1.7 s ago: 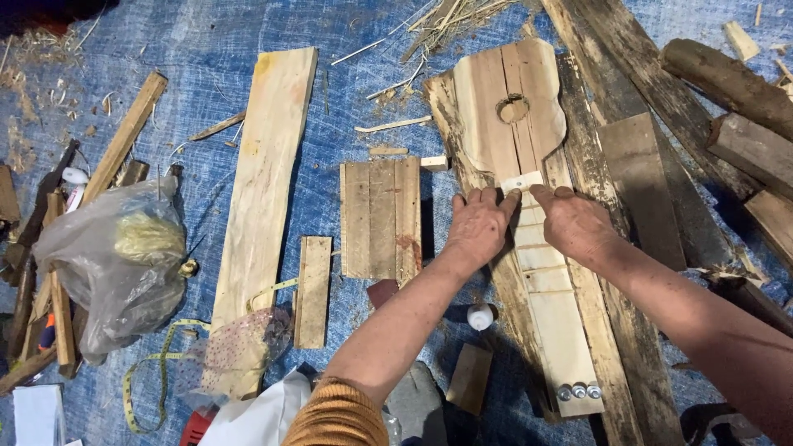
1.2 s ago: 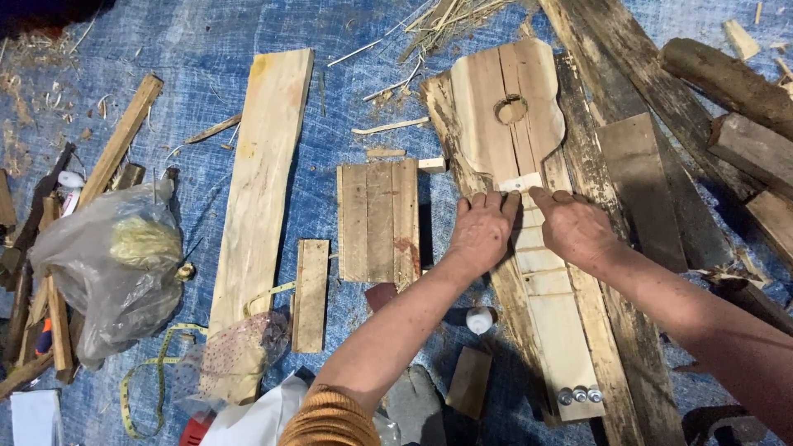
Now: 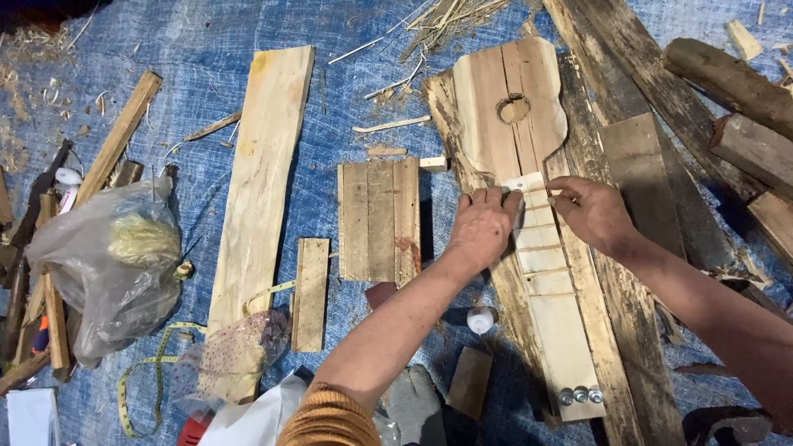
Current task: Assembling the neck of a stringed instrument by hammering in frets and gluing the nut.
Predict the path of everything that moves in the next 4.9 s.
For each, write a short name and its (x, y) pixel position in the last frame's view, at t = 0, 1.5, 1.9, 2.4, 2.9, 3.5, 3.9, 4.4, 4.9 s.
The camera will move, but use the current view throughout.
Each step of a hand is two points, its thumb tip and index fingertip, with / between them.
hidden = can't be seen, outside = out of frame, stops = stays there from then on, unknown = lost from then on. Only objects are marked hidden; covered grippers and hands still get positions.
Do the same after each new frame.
small white glue bottle: (480, 320) (486, 320) (492, 309) (499, 301) (500, 304) (502, 305) (501, 308) (505, 314) (506, 312)
thin wooden fret strip: (545, 271) (537, 290) (535, 295) (541, 287) (542, 286) (543, 291) (544, 295) stops
left hand: (505, 217)/(517, 194) (489, 339)/(486, 305) (491, 318)/(480, 300) (496, 315)/(493, 291) (509, 318)/(500, 295) (505, 320)/(503, 298) (501, 322)/(500, 302) (507, 334)/(510, 307) (509, 331)/(512, 305)
right hand: (559, 204)/(546, 187) (536, 305)/(538, 298) (540, 312)/(531, 301) (547, 309)/(538, 296) (549, 308)/(536, 294) (549, 313)/(537, 298) (548, 320)/(536, 303) (558, 317)/(542, 302) (565, 314)/(548, 297)

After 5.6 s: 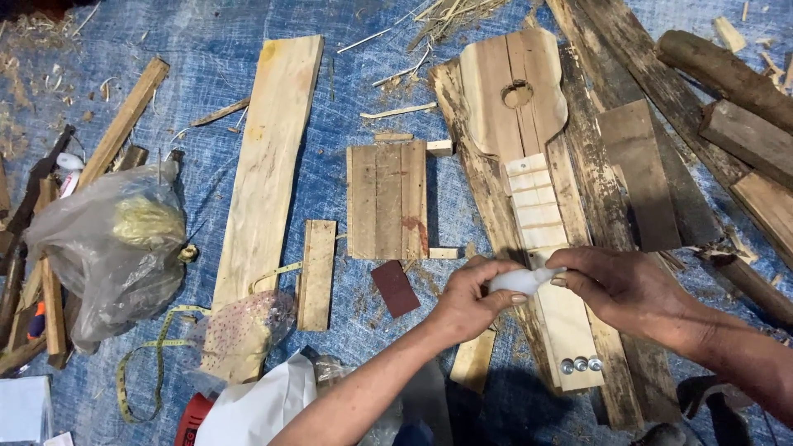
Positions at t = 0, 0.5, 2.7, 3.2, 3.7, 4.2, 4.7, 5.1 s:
left hand: (517, 299)/(520, 272) (514, 290)/(520, 263) (510, 343)/(510, 322) (512, 342)/(514, 320) (500, 355)/(495, 356) (431, 307)/(434, 317) (519, 396)/(519, 371) (492, 218)/(477, 202)
right hand: (574, 283)/(554, 267) (559, 294)/(545, 275) unknown

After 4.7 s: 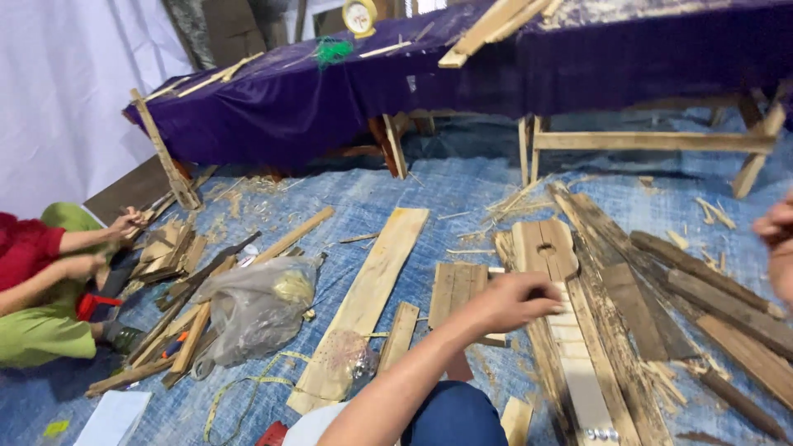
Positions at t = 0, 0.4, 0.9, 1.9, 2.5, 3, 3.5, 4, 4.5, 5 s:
left hand: (556, 308)/(556, 304) (535, 272)/(526, 264) (476, 265)/(470, 249) (595, 338)/(600, 319) (716, 408)/(726, 409) unknown
right hand: outside/(784, 212) (467, 401)/(468, 353) (450, 424)/(453, 387) (614, 236)/(620, 226) (673, 242)/(682, 263) (663, 251)/(676, 262) (647, 245)/(659, 253) (667, 248)/(679, 258) (663, 253)/(675, 260) (656, 263)/(667, 267)

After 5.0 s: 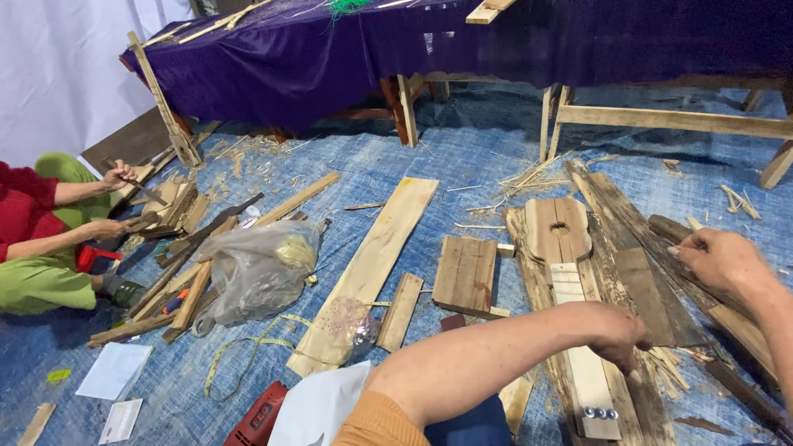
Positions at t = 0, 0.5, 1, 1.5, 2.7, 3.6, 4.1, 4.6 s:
left hand: (628, 380)/(646, 353) (535, 290)/(534, 279) (537, 308)/(533, 295) (543, 330)/(543, 319) (539, 346)/(560, 336) (540, 321)/(557, 311) (544, 315)/(558, 305) (532, 312)/(553, 290)
right hand: (679, 254)/(690, 258) (698, 281)/(707, 285) (648, 299)/(649, 305) (592, 333)/(587, 333) (589, 363)/(570, 353) (584, 344)/(569, 331) (582, 337)/(569, 325) (589, 318)/(571, 298)

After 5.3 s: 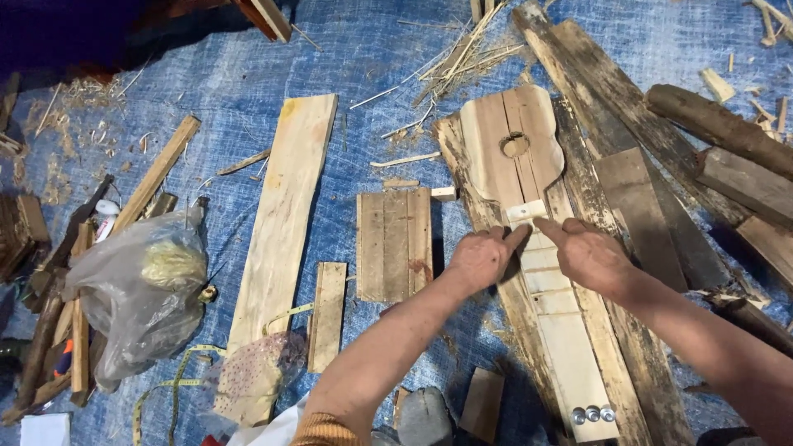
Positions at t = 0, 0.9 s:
left hand: (505, 249)/(527, 224) (496, 247)/(514, 210)
right hand: (566, 246)/(540, 225) (569, 238)/(553, 208)

